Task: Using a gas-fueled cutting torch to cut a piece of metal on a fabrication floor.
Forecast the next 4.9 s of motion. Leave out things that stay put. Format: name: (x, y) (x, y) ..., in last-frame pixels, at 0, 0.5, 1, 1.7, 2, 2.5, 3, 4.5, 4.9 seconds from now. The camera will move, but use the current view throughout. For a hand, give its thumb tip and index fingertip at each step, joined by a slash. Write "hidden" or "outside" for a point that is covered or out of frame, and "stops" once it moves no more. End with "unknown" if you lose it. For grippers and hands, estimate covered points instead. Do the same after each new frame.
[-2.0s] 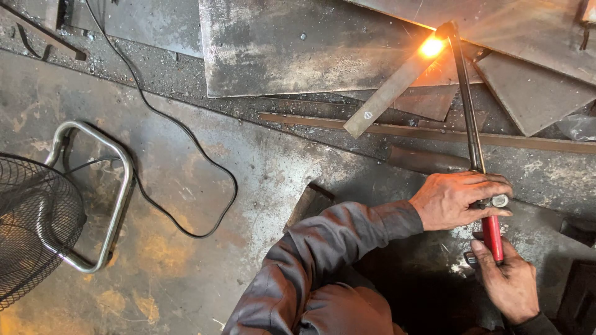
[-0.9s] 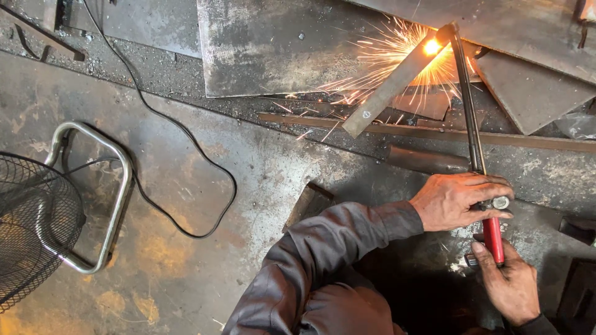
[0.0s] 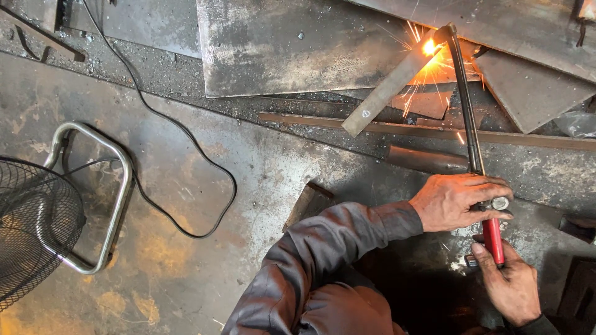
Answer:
left hand: (500, 222)/(506, 194) (501, 220)/(507, 193) (500, 218)/(508, 191) (502, 216)/(506, 189) (505, 217)/(509, 190) (506, 219)/(512, 191) (503, 219)/(521, 191) stops

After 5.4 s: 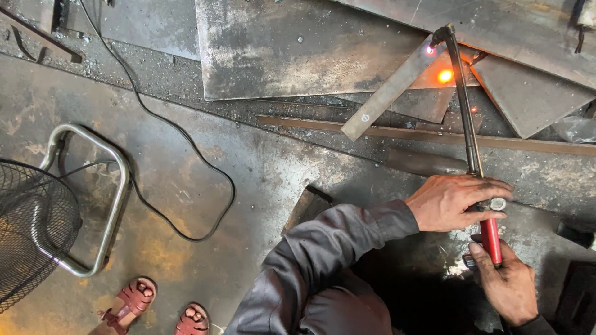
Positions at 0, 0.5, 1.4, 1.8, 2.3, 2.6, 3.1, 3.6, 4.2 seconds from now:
gas cutting torch with red handle: (472, 152) (479, 151) (479, 153) (481, 151) (492, 147) (529, 152) (523, 148) (521, 144) (484, 149)
left hand: (499, 221)/(509, 195) (503, 225)/(520, 193) (503, 223)/(512, 198) (503, 222)/(513, 197) (506, 239)/(526, 207) (483, 280)/(474, 245) (483, 284)/(477, 258) (483, 281)/(474, 254) (486, 224)/(468, 203)
right hand: (473, 247)/(481, 240) (477, 248)/(485, 243) (477, 249)/(483, 244) (478, 248)/(484, 244) (484, 253)/(490, 248) (500, 258)/(499, 253) (497, 258)/(496, 251) (497, 254)/(498, 248) (484, 252)/(490, 245)

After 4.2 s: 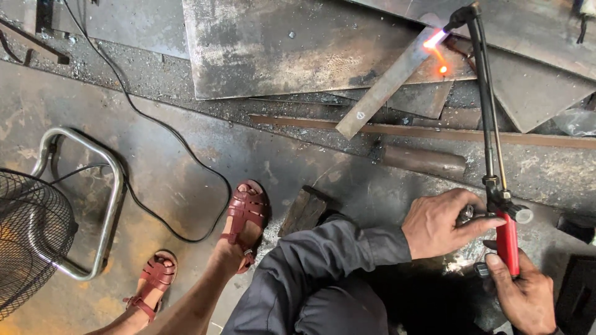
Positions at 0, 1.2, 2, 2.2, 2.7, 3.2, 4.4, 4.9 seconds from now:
gas cutting torch with red handle: (493, 152) (487, 154) (485, 156) (484, 157) (480, 155) (479, 156) (475, 158) (479, 161)
left hand: (494, 228)/(475, 207) (481, 216)/(469, 192) (504, 231)/(514, 205) (506, 233)/(517, 206) (503, 230)/(518, 205) (502, 230)/(516, 206) (500, 233)/(511, 206) (503, 237)/(514, 211)
right hand: (492, 257)/(498, 250) (487, 258)/(490, 248) (484, 258)/(490, 250) (483, 259)/(488, 253) (480, 257)/(486, 251) (480, 258)/(485, 254) (481, 260)/(487, 250) (481, 263)/(486, 252)

